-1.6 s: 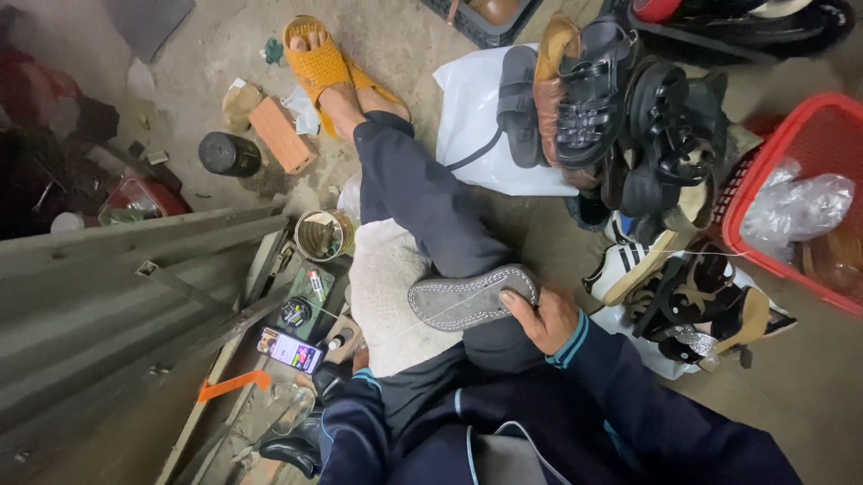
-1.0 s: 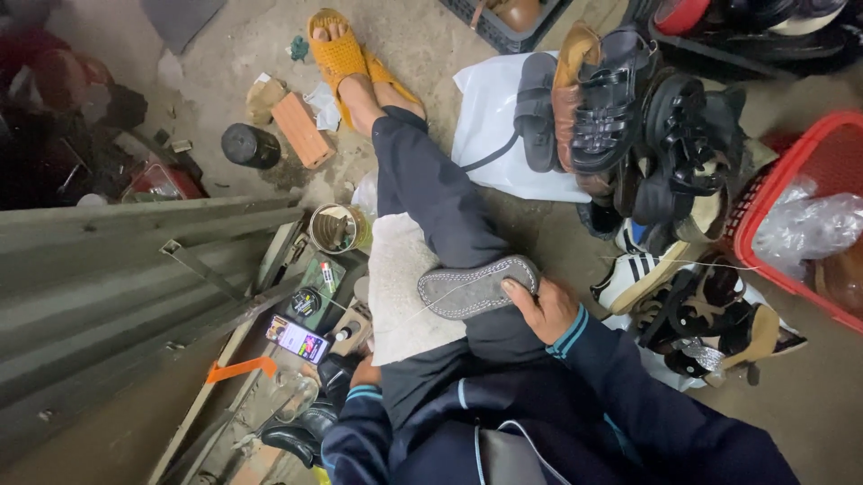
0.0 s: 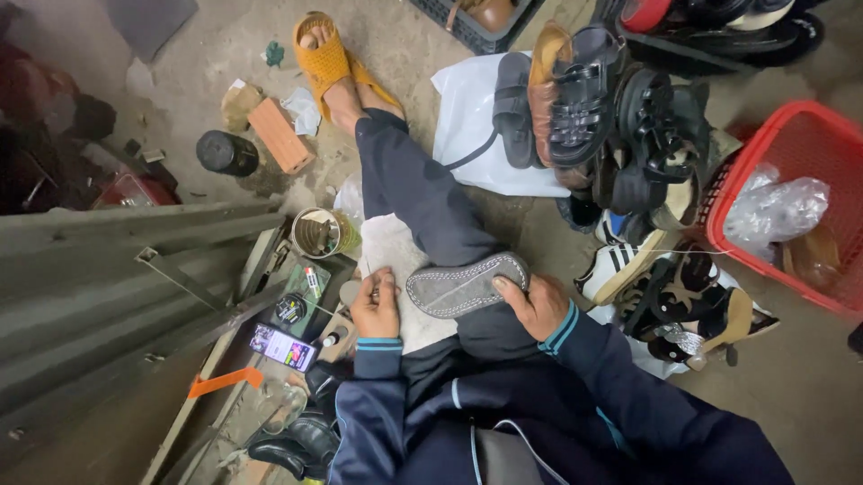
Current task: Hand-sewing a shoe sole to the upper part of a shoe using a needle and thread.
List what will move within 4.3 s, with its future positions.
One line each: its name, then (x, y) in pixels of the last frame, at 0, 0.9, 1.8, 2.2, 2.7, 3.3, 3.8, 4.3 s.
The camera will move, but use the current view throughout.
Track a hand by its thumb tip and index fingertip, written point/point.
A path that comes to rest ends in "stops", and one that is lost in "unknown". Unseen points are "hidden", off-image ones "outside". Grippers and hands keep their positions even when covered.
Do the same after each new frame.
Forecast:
grey stitched shoe sole: (467, 286) (463, 285) (464, 284) (466, 285) (507, 299) (551, 403) (473, 345) (507, 346)
sewing awl with wooden handle: (375, 287) (374, 283) (375, 280) (381, 278) (376, 294) (375, 300) (374, 301) (317, 387)
left hand: (387, 276)/(389, 270) (385, 273)/(388, 270) (386, 273)/(389, 270) (391, 271)/(394, 266) (386, 288)/(377, 275) (384, 299)/(379, 288) (383, 298)/(376, 286) (339, 376)/(333, 363)
right hand: (500, 280)/(509, 297) (494, 275)/(509, 300) (496, 276)/(507, 297) (498, 276)/(507, 301) (555, 301)/(559, 328) (599, 450)/(606, 431) (506, 368)/(513, 349) (540, 370)/(553, 353)

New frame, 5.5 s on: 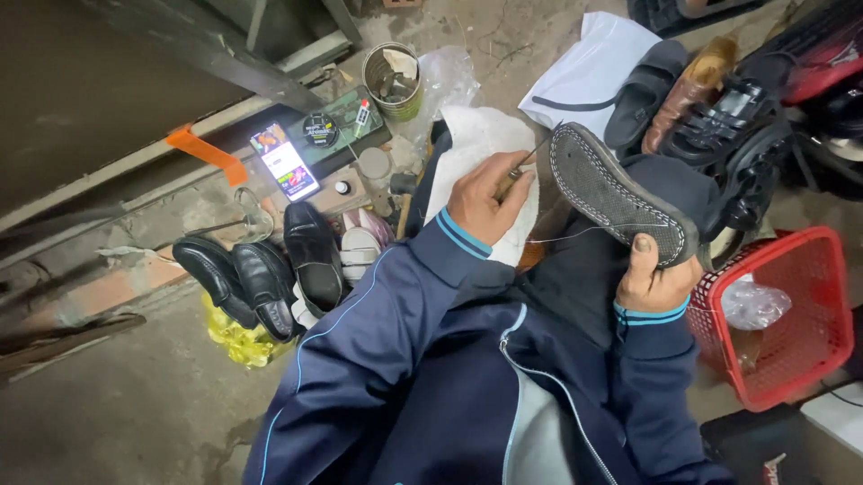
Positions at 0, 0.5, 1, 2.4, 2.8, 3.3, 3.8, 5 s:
grey stitched shoe sole: (618, 199) (616, 184) (594, 176) (621, 221) (617, 214) stops
sewing awl with wooden handle: (516, 171) (508, 153) (505, 155) (549, 198) (634, 248) (634, 254) (631, 253) (627, 254)
white sewing thread: (580, 233) (580, 233) (580, 233) (580, 233) (576, 239) (581, 246) (591, 246) (614, 248)
left hand: (529, 175)/(529, 155) (521, 153)/(520, 134) (518, 156)/(518, 137) (563, 209)/(569, 189) (617, 260)/(647, 247) (620, 264)/(646, 253) (617, 263)/(644, 254) (611, 262)/(638, 253)
right hand: (645, 235)/(647, 229) (646, 217)/(645, 215) (621, 203)/(627, 200) (643, 243)/(629, 263) (644, 247)/(625, 279) (639, 247)/(626, 279) stops

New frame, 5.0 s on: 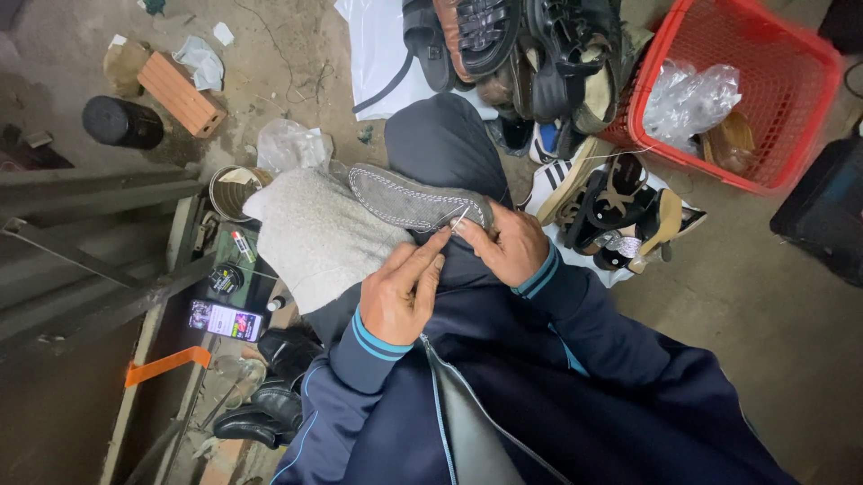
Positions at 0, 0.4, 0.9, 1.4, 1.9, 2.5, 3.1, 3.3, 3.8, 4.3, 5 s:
grey stitched shoe sole: (418, 202) (419, 202) (399, 209) (390, 218) (376, 224) (382, 229) (381, 226) (381, 229) (382, 228) (382, 228) (393, 221)
sewing awl with wooden handle: (438, 240) (438, 241) (395, 246) (380, 246) (350, 256) (361, 251) (361, 249) (361, 251) (323, 288) (344, 275) (369, 262)
white sewing thread: (460, 216) (461, 217) (413, 228) (413, 228) (404, 229) (399, 235) (395, 232) (395, 234) (397, 239) (391, 240) (389, 236)
left hand: (432, 257)/(446, 232) (434, 258)/(448, 233) (385, 269)/(404, 243) (368, 257)/(390, 243) (341, 270)/(366, 250) (368, 253)/(369, 247) (366, 247)/(370, 243) (375, 250)/(366, 252) (343, 278)/(333, 296) (362, 254)/(358, 247) (374, 253)/(374, 274)
right hand: (457, 218)/(478, 237) (458, 219)/(480, 234) (418, 233)/(438, 216) (399, 250)/(427, 227) (431, 223)/(440, 211) (414, 237)/(409, 235) (408, 238)/(384, 216) (410, 239)/(383, 206) (418, 242)/(407, 244) (423, 255)/(425, 256) (407, 245)/(428, 241)

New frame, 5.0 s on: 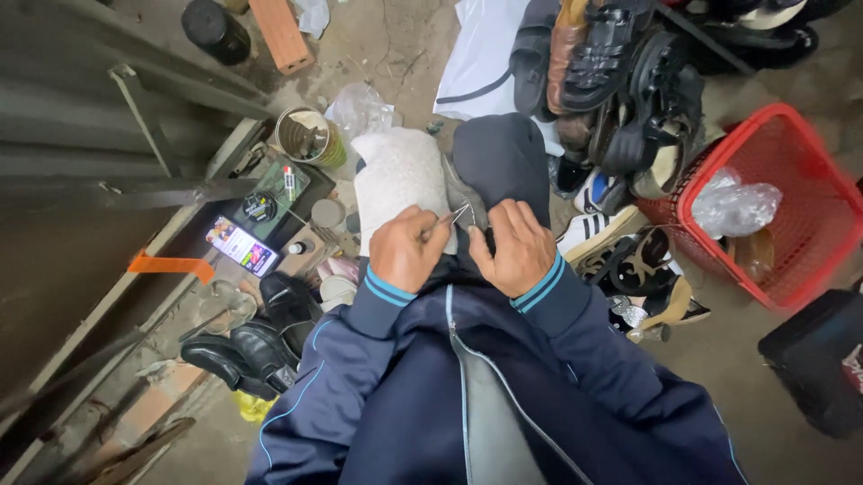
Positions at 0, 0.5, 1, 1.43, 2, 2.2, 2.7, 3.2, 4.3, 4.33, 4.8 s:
grey stitched shoe sole: (464, 202) (489, 195) (452, 206) (452, 206) (462, 204) (471, 202) (476, 197) (493, 200) (489, 194) (489, 193) (472, 195)
sewing awl with wooden handle: (431, 229) (443, 219) (219, 290) (384, 242) (430, 239) (442, 237) (457, 232) (483, 209) (489, 203) (485, 203) (454, 189)
white sewing thread: (458, 213) (490, 202) (430, 212) (471, 201) (482, 199) (479, 211) (493, 206) (509, 192) stops
left hand: (439, 222)/(432, 242) (471, 216)/(472, 214) (249, 269)/(250, 279) (410, 227)/(405, 191) (454, 226)/(462, 212) (467, 221)/(475, 208) (477, 223)/(484, 207) (479, 216)/(494, 195) (482, 214)/(507, 199) (476, 214)/(501, 199) (449, 191)/(468, 190)
right hand: (474, 226)/(491, 230) (514, 211)/(535, 232) (506, 209)/(517, 215) (500, 206)/(504, 183) (519, 206)/(513, 203) (476, 231)/(495, 199) (490, 233)/(523, 243) (528, 209)/(542, 225) (516, 205)/(540, 223) (512, 204)/(537, 222) (469, 200)/(496, 203)

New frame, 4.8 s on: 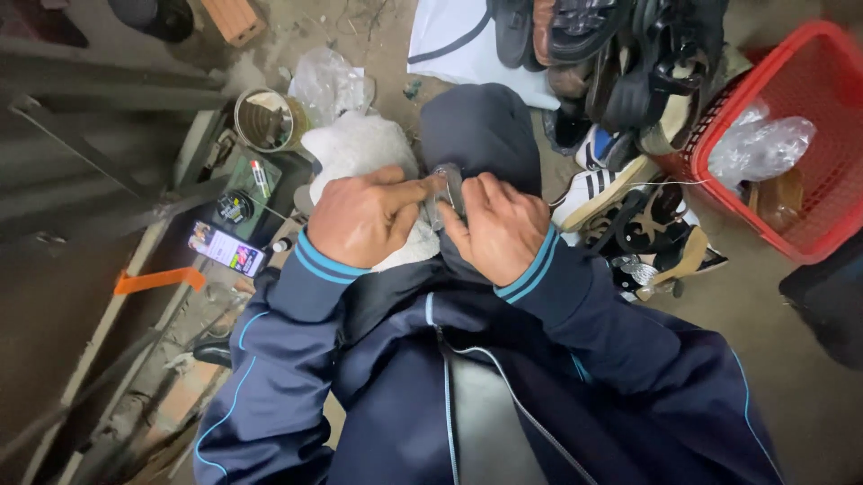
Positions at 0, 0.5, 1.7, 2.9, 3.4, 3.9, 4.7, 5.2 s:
grey stitched shoe sole: (445, 195) (421, 199) (417, 217) (417, 217) (417, 217) (420, 211) (418, 217) (460, 205)
sewing awl with wooden handle: (422, 194) (381, 199) (297, 245) (364, 239) (366, 220) (135, 379) (381, 249) (421, 229)
white sewing thread: (446, 190) (458, 175) (431, 196) (490, 209) (569, 234) (290, 252) (439, 209) (457, 196)
left hand: (415, 198)/(439, 192) (372, 203)/(400, 189) (333, 231)/(304, 253) (387, 221)/(380, 240) (396, 212)/(396, 215) (123, 344)/(146, 367) (402, 233)/(408, 210) (435, 224)/(435, 193)
right hand: (441, 205)/(473, 204) (506, 163)/(508, 148) (464, 201)/(450, 177) (582, 227)/(571, 215) (774, 295)/(774, 261) (447, 229)/(440, 187) (430, 248)/(423, 189) (485, 212)/(512, 232)

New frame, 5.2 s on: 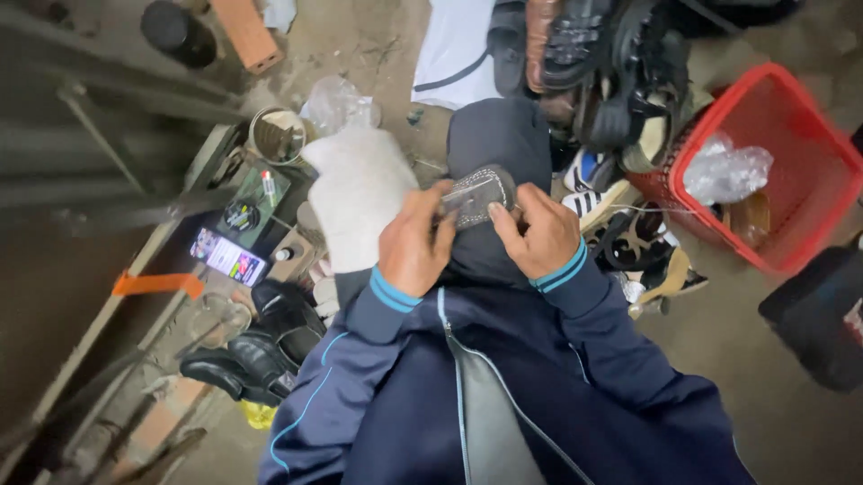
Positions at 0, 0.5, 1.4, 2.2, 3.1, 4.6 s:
grey stitched shoe sole: (472, 198) (500, 195) (502, 190) (452, 197) (441, 201) (434, 202)
sewing awl with wooden handle: (436, 220) (504, 194) (493, 191) (422, 181) (417, 185) (395, 209)
white sewing thread: (469, 189) (481, 171) (481, 171) (465, 166) (449, 165) (410, 180)
left hand: (449, 215)/(450, 185) (495, 211)/(516, 192) (486, 204)/(508, 186) (415, 186)/(438, 178) (426, 181)/(429, 184) (420, 196)/(401, 153)
right hand: (495, 206)/(519, 225) (536, 192)/(552, 216) (528, 193)/(546, 212) (452, 202)/(470, 182) (472, 162)/(458, 157) (431, 199)/(439, 149)

